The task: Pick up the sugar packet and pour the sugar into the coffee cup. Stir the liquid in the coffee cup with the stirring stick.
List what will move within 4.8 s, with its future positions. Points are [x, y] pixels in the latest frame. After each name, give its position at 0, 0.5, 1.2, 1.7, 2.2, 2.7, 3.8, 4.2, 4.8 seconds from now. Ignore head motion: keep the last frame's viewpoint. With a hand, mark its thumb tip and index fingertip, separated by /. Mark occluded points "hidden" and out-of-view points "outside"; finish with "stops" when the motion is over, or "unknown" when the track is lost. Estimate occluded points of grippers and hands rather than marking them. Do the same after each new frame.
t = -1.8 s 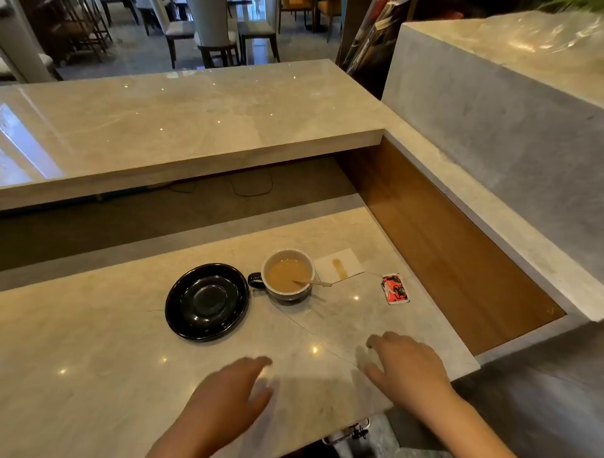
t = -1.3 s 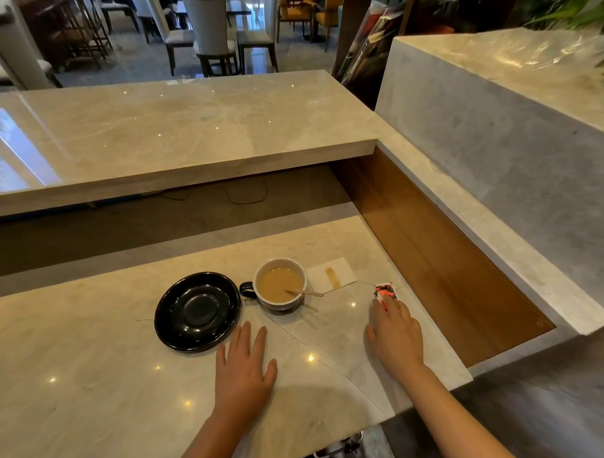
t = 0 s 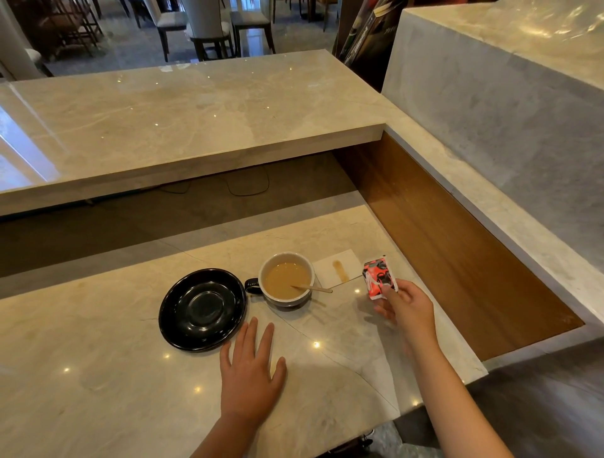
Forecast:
red and black sugar packet: [379, 278] [332, 250] [292, 254] [317, 250] [391, 288] [395, 291] [385, 291] stops
wooden stirring stick: [312, 289] [312, 289] [312, 289] [312, 289] [312, 289] [312, 289] [306, 290] [292, 267] [295, 290]
right hand: [382, 287]/[382, 282] [338, 257]/[338, 245] [305, 251]/[295, 237] [331, 255]/[329, 253] [402, 296]/[401, 290] [406, 294]/[408, 293] [314, 294]/[313, 291] [302, 264]/[298, 260] [306, 286]/[300, 284]

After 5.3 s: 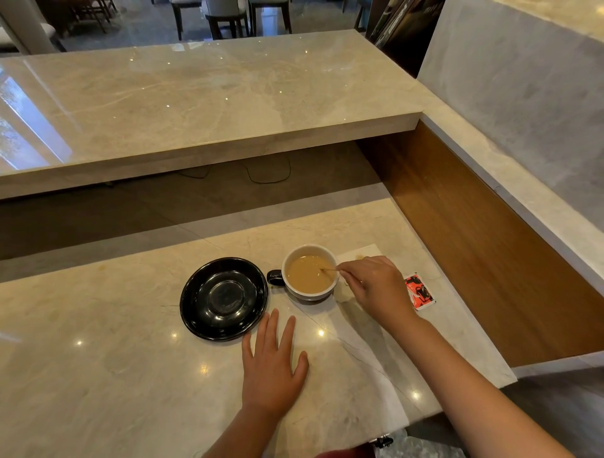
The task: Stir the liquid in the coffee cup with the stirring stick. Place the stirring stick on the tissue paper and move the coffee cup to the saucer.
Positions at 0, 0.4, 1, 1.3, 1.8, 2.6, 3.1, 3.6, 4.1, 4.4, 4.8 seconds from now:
wooden stirring stick: [334, 270] [323, 284] [337, 275] [326, 284] [329, 266] [314, 275] [336, 276] [334, 284] [378, 255] [382, 264] [371, 272]
right hand: [343, 270]/[339, 272] [331, 278]/[324, 276] [346, 274]/[342, 276] [335, 275]/[329, 274] [338, 270]/[334, 267] [324, 272]/[318, 269] [343, 277]/[339, 279] [358, 272]/[350, 276] [414, 252]/[403, 252] [396, 273]/[390, 268] [392, 303]/[385, 287]

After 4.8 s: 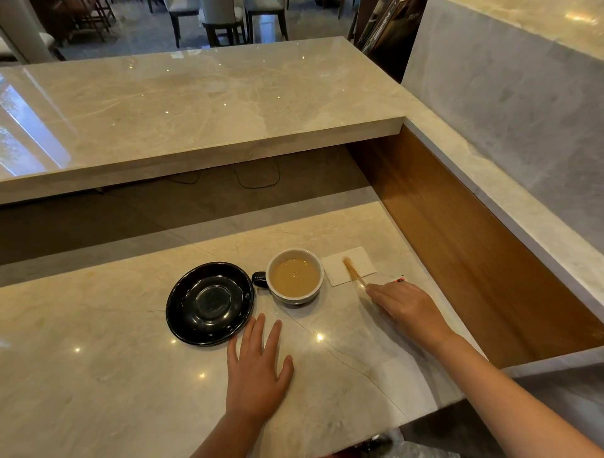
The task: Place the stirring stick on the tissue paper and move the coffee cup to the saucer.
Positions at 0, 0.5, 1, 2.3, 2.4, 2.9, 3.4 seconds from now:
black coffee cup with white interior: [294, 276] [294, 276] [294, 276] [263, 270] [249, 271] [201, 288] [198, 291]
right hand: [378, 306]/[370, 290] [368, 323]/[367, 313] [314, 302]/[315, 261] [252, 299]/[250, 245] [234, 301]/[231, 245] [191, 316]/[186, 264] [192, 321]/[183, 261]

